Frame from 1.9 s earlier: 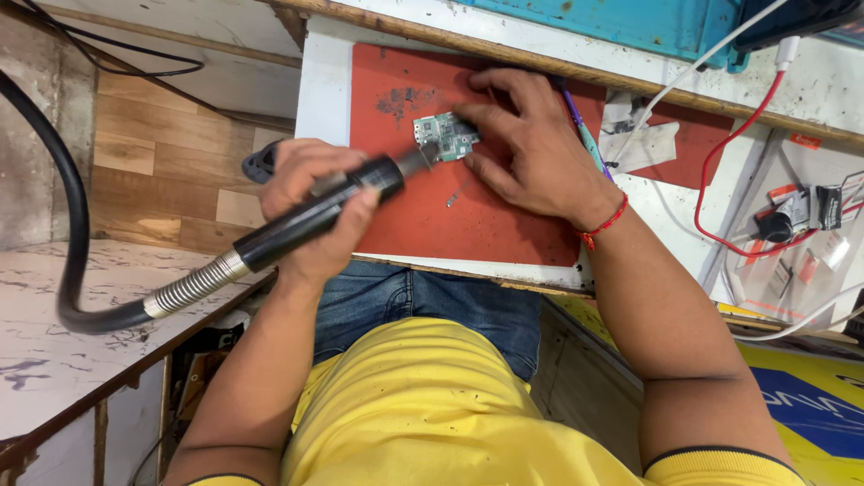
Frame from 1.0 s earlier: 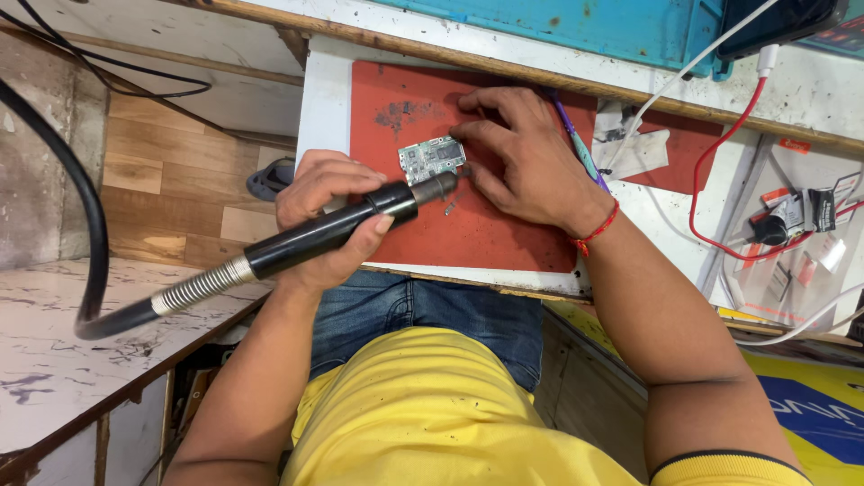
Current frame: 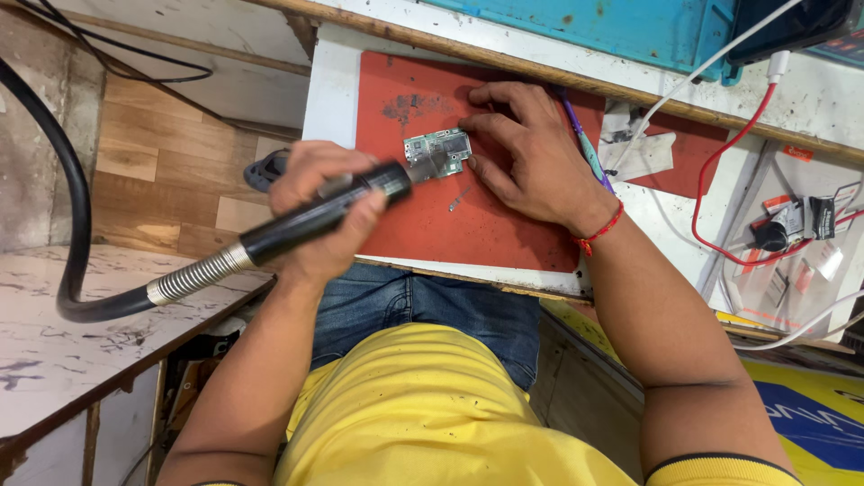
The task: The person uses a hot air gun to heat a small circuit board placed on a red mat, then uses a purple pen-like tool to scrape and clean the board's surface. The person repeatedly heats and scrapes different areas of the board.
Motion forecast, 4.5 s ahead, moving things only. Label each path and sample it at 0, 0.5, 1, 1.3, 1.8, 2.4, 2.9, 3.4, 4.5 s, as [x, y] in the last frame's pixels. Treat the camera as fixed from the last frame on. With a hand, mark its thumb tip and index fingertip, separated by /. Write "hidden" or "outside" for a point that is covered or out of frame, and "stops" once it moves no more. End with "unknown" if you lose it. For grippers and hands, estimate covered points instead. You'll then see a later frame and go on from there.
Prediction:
black hot air gun: [327, 215] [316, 211] [319, 213] [312, 209] [310, 209] [325, 224] [332, 223] [333, 224] [313, 207]
left hand: [384, 191]/[365, 170] [365, 183]/[348, 162] [375, 186]/[356, 168] [365, 183]/[348, 162] [362, 183]/[343, 160] [387, 206]/[370, 179] [393, 208]/[375, 178] [396, 208]/[382, 182] [367, 184]/[350, 160]

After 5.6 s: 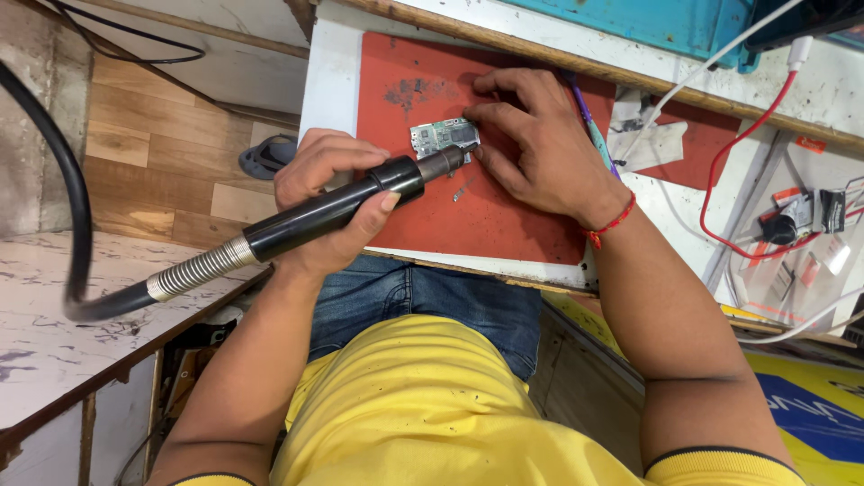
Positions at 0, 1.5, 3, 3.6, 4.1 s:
small green circuit board: [444, 138] [454, 131] [454, 142] [455, 132] [461, 129]
left hand: [399, 195]/[378, 165] [398, 196]/[377, 166] [388, 172]/[365, 149] [400, 204]/[383, 177] [390, 191]/[369, 166]
right hand: [483, 150]/[471, 113] [490, 143]/[482, 102] [489, 152]/[477, 111] [491, 143]/[481, 102] [497, 144]/[487, 104]

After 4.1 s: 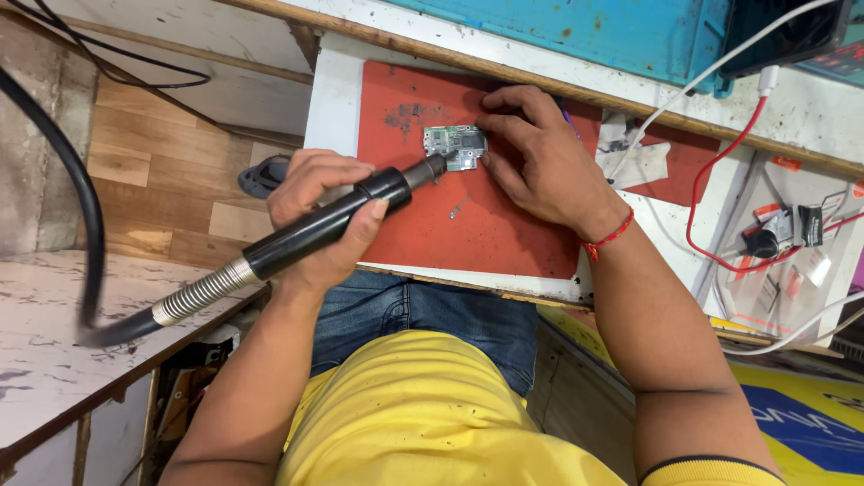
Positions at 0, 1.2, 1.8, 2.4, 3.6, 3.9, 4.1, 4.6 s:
black hot air gun: [327, 224] [366, 212] outside outside hidden hidden hidden hidden
small green circuit board: [455, 146] [416, 177] [416, 177] [416, 177] [437, 140] [431, 142] stops
purple and teal toothbrush: [570, 124] [570, 124] [570, 124] [570, 124] [520, 181] [491, 155] [458, 189] [464, 167]
left hand: [388, 204]/[368, 181] [357, 230]/[343, 172] outside outside [451, 180]/[437, 130] stops
right hand: [490, 159]/[481, 121] [414, 197]/[394, 148] [440, 193]/[456, 127] [468, 195]/[472, 148] [552, 209]/[549, 196] [515, 207]/[510, 171] [488, 218]/[481, 184] [517, 212]/[489, 166]

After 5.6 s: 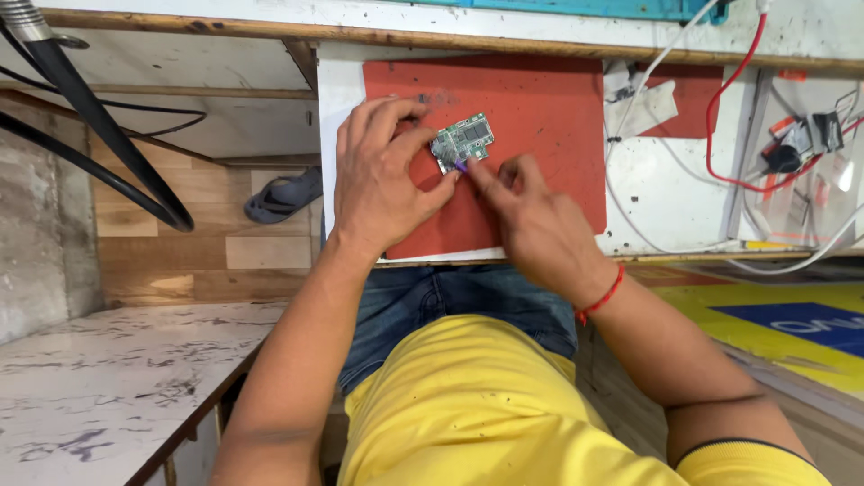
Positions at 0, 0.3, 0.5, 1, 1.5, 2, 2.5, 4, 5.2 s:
purple and teal toothbrush: [463, 167] [488, 132] [485, 131] [474, 157] [452, 165] [473, 155] [488, 132] [467, 159] [450, 165]
right hand: [512, 203]/[475, 152] [530, 188]/[492, 132] [529, 187]/[492, 135] [517, 198]/[479, 154] [498, 203]/[456, 159] [524, 198]/[484, 157] [518, 181]/[491, 138] [508, 204]/[467, 156] [495, 202]/[463, 166]

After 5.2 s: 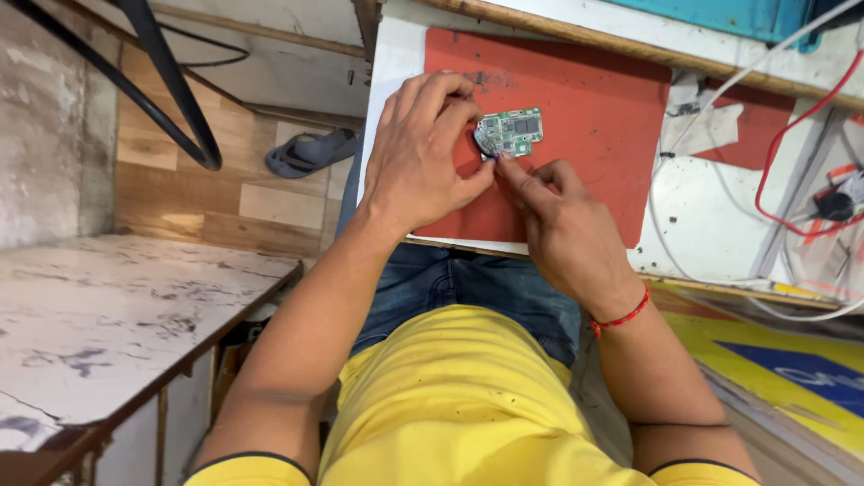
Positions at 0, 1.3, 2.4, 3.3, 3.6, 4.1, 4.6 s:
small green circuit board: [510, 132] [506, 139] [506, 137] [516, 139] [514, 138] [513, 138] [517, 151]
purple and teal toothbrush: [494, 154] [532, 121] [528, 127] [503, 159] [530, 127] [537, 125] [517, 165]
right hand: [530, 199]/[504, 157] [550, 175]/[534, 129] [555, 187]/[532, 138] [539, 201]/[513, 157] [559, 183]/[538, 140] [563, 186]/[544, 137] [538, 197]/[519, 151]

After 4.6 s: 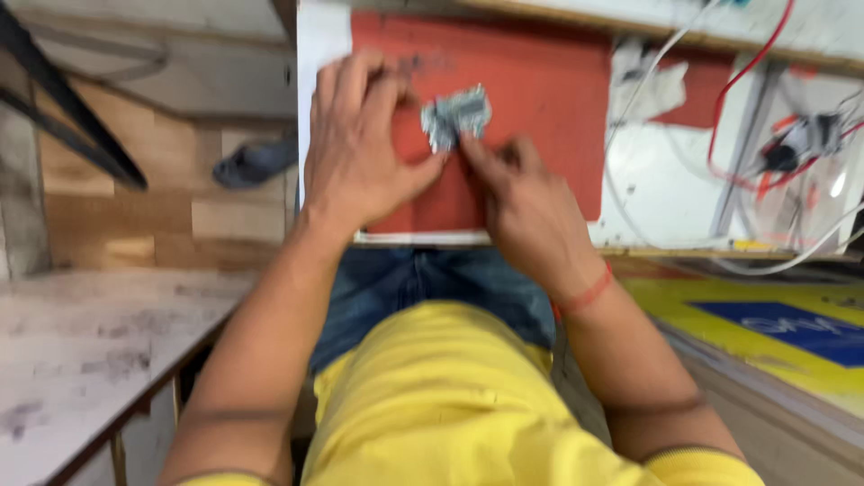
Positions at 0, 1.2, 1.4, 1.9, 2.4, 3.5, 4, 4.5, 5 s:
small green circuit board: [455, 117] [455, 109] [457, 114] [452, 110] [455, 104] [454, 109] [452, 106] [454, 99] [450, 100]
purple and teal toothbrush: [456, 132] [474, 96] [470, 114] [470, 118] [467, 107] [451, 121] [438, 132] [443, 120] [437, 125]
left hand: [433, 149]/[404, 102] [438, 149]/[420, 103] [436, 151]/[419, 102] [438, 144]/[424, 98] [444, 138]/[426, 92] [438, 144]/[411, 106] [434, 141]/[410, 101] stops
right hand: [484, 164]/[456, 116] [519, 164]/[492, 117] [506, 160]/[482, 115] [497, 159]/[469, 109] [513, 168]/[483, 124] [497, 171]/[463, 122] [491, 171]/[449, 124] [490, 166]/[453, 121] [480, 165]/[448, 126]

